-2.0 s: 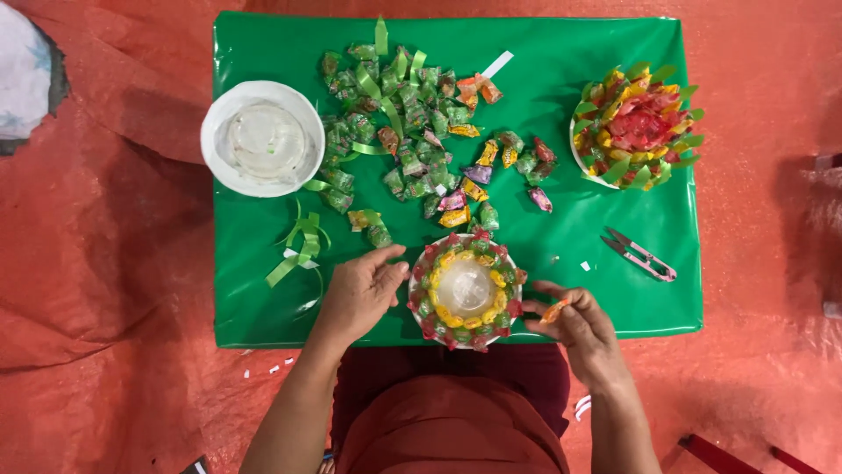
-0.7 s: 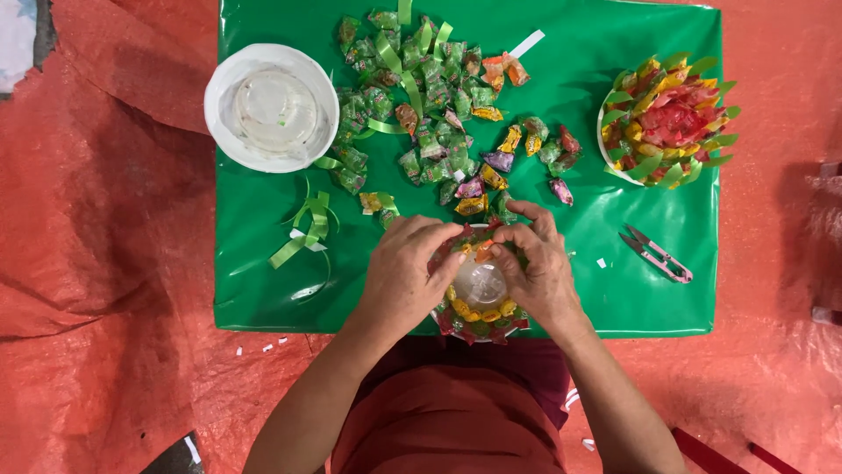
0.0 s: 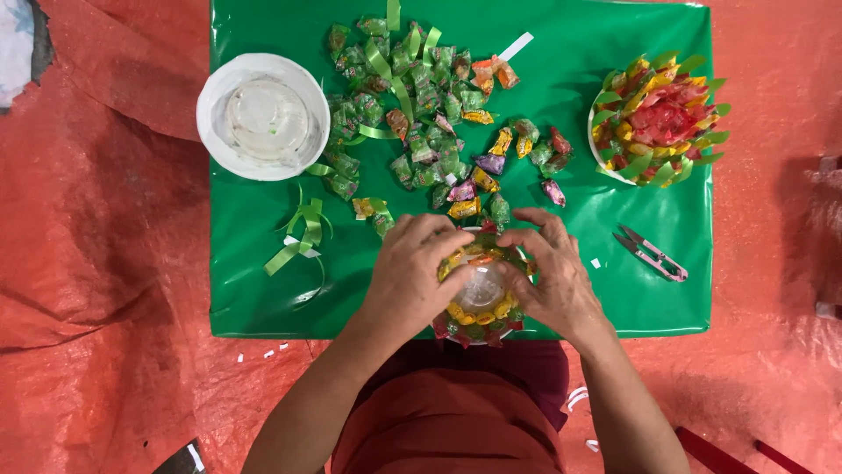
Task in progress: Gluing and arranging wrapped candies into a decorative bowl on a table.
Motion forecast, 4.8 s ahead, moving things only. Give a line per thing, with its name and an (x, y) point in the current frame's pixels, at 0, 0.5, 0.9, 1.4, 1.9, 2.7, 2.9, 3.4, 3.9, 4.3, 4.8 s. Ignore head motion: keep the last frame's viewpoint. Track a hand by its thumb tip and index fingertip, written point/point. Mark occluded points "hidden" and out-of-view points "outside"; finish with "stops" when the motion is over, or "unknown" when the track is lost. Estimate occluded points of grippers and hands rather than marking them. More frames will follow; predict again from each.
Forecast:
orange wrapped candy: (483, 259) (478, 261) (478, 261) (478, 261) (478, 261) (478, 261) (478, 261) (478, 261) (477, 261) (475, 261) (497, 246)
small white piece of tape: hidden hidden hidden hidden hidden (484, 325) (487, 324) (485, 285) (471, 286) (459, 286) (471, 286)
left hand: (470, 261)/(473, 233) (463, 264)/(461, 235) (337, 332)/(328, 309) (364, 332)/(359, 310) (372, 321)/(376, 304) (474, 327)/(484, 308) (492, 345)/(483, 316) (480, 288)/(491, 272) (496, 278)/(510, 273) (452, 286)/(462, 279) (465, 286)/(475, 279)
right hand: (499, 268)/(502, 246) (544, 155)/(534, 146) (509, 144)/(505, 135) (500, 166)/(494, 144) (478, 180)/(475, 184) (494, 331)/(492, 307) (492, 334)/(490, 311) (575, 301)/(576, 284) (571, 305)/(571, 285) (490, 268)/(486, 259) (507, 245)/(505, 239)

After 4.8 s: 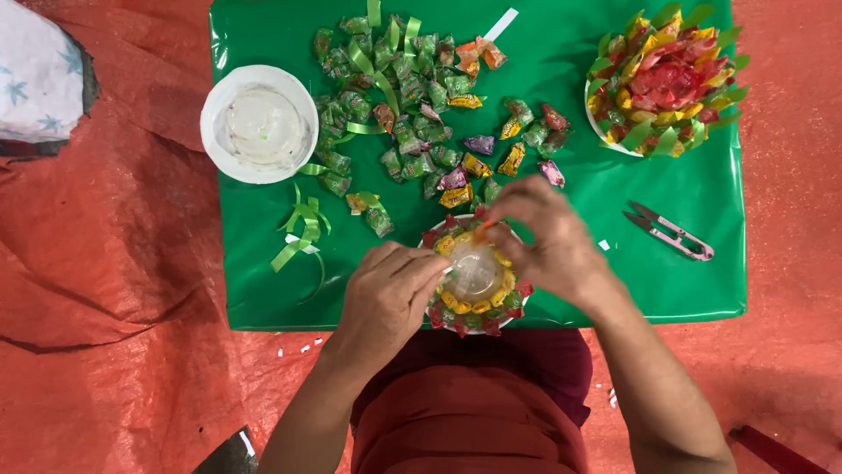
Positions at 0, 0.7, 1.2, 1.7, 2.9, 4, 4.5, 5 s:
orange wrapped candy: (484, 229) (538, 191) stops
small white piece of tape: (447, 270) hidden hidden (474, 253) (466, 246) hidden hidden hidden
green wrapped candy: (445, 157) (445, 157) (445, 157) (445, 157) (467, 163) (502, 263) (482, 279) (476, 286)
left hand: (443, 270)/(452, 262) (475, 255)/(483, 254) (469, 252)/(484, 248) (466, 253)/(480, 241) (419, 253)/(428, 242) (469, 263)/(479, 260) (475, 253)/(483, 249) (476, 253)/(484, 245)
right hand: (492, 227)/(490, 222) (556, 211)/(552, 183) (547, 205)/(542, 184) (546, 146)/(549, 121) (469, 184)/(463, 158) (511, 275)/(519, 266) (493, 279)/(499, 277) (484, 285)/(496, 286)

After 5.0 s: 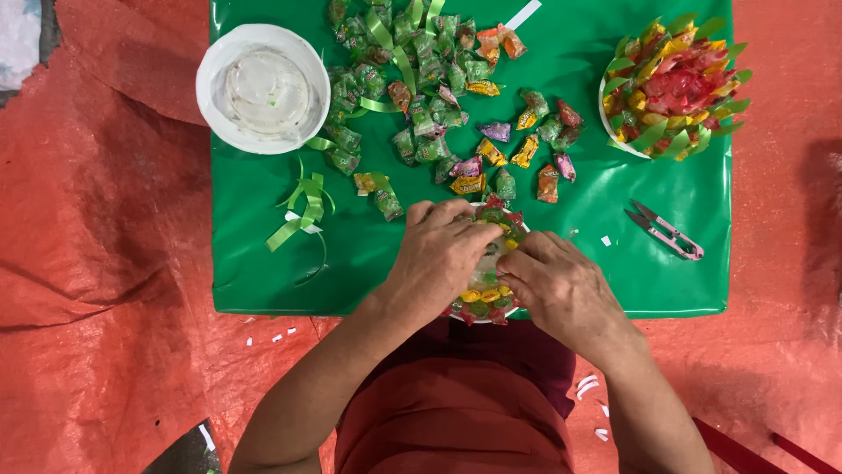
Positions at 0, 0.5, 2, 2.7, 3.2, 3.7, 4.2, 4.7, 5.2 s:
green wrapped candy: (488, 274) (488, 268) (502, 251) (506, 249) (495, 259) (491, 266) stops
left hand: (489, 241)/(497, 233) (491, 242)/(502, 229) (493, 258)/(497, 252) (509, 276)/(498, 242) (499, 261)/(498, 241) (495, 268)/(497, 249) (473, 247)/(503, 215) (480, 249)/(506, 212) (483, 260)/(506, 226)
right hand: (497, 272)/(509, 274) (501, 263)/(508, 262) (506, 266)/(508, 259) (515, 260)/(516, 260) (519, 258)/(515, 244) (495, 263)/(499, 254) (495, 275)/(493, 266) (497, 257)/(500, 252) (503, 257)/(501, 261)

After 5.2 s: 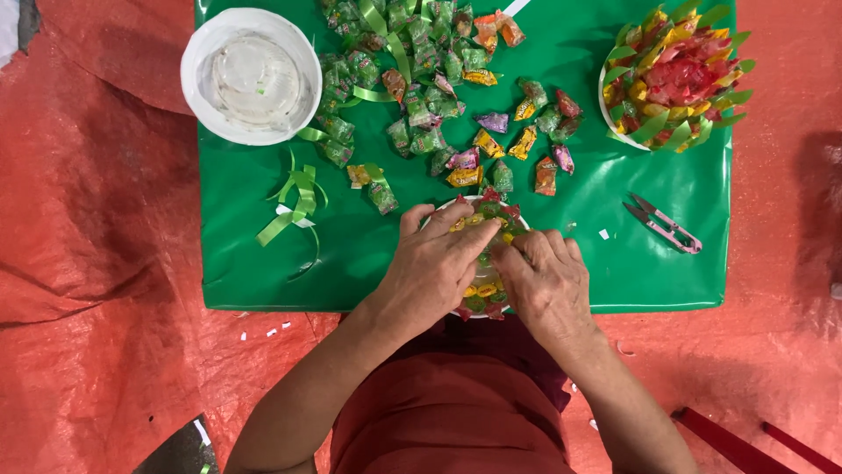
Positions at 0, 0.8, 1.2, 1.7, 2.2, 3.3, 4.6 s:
left hand: (479, 254)/(503, 219) (481, 244)/(501, 222) (482, 244)/(500, 219) (487, 263)/(509, 223) (487, 265)/(505, 223) (481, 267)/(492, 244) (478, 269)/(496, 240)
right hand: (500, 251)/(498, 255) (493, 271)/(498, 261) (489, 270)/(488, 260) (493, 263)/(500, 261) (491, 275)/(502, 241) (510, 176)/(520, 169) (511, 260)/(521, 256)

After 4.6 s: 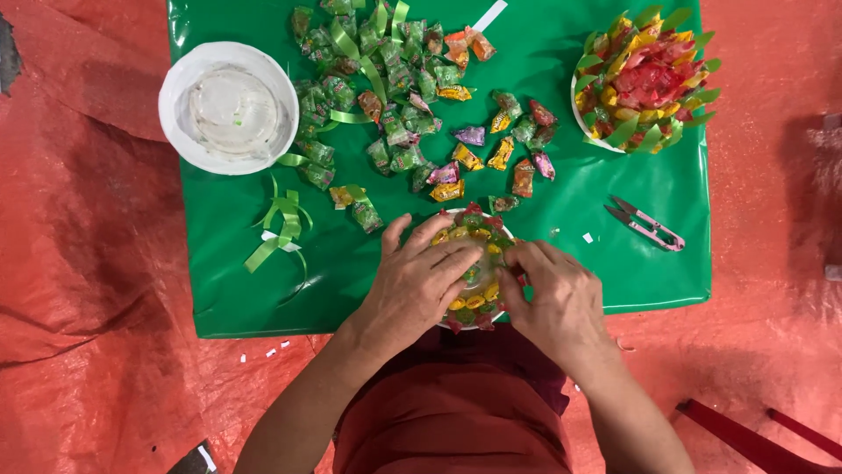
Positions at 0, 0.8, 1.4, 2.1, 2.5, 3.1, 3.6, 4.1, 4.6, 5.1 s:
green wrapped candy: hidden (494, 258) (509, 255) (567, 230) (576, 239) (489, 262) (484, 266) hidden hidden hidden
left hand: (467, 282)/(482, 253) (469, 279)/(483, 249) (465, 281)/(482, 248) (467, 278)/(484, 249) (468, 280)/(485, 251) (468, 281)/(487, 248) (466, 282)/(486, 248) (466, 280)/(489, 244) (467, 281)/(490, 236) (471, 280)/(485, 228)
right hand: (498, 271)/(508, 267) (490, 272)/(497, 251) (541, 261)/(533, 257) (560, 240)/(571, 219) (565, 249)/(569, 228) (492, 279)/(490, 260) (500, 263)/(493, 261) (489, 266)/(498, 269) (491, 273)/(496, 270) (472, 271)/(486, 273)

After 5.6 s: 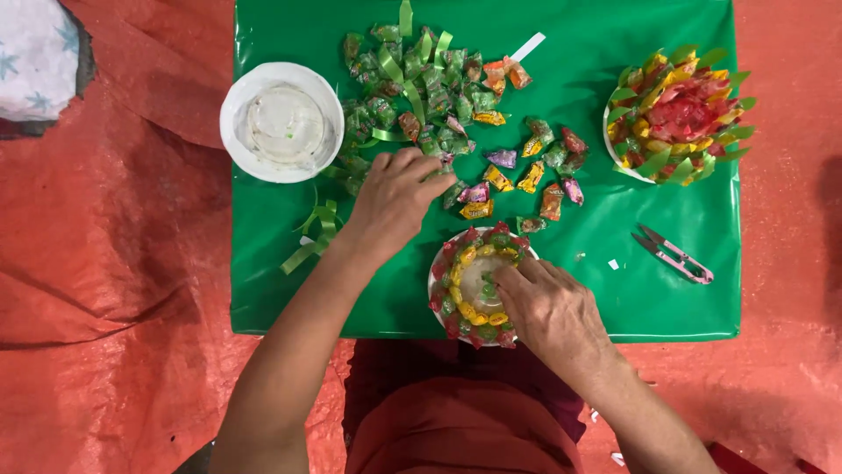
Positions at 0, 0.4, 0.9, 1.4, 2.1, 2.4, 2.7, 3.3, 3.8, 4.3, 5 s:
green wrapped candy: (489, 278) (489, 275) (490, 278) hidden hidden hidden hidden hidden (511, 284) stops
green wrapped candy: (429, 188) (421, 197) (413, 207) stops
left hand: (432, 186)/(443, 184) (430, 191)/(430, 187) (395, 175)/(405, 171) (463, 277)/(468, 278) (480, 282)/(471, 286) (479, 293)/(476, 274) (473, 294)/(481, 268) (471, 287)/(477, 276) (472, 293)/(482, 267) (471, 295)/(481, 264) (467, 290)/(481, 259)
right hand: (499, 284)/(507, 289) (499, 283)/(506, 287) (499, 284)/(506, 287) (499, 286)/(499, 280) (498, 283)/(504, 282) (499, 283)/(506, 284) (501, 282)/(506, 285) (503, 280)/(503, 284) (529, 292)/(534, 281) (515, 290)/(518, 284) (514, 301)/(523, 276)

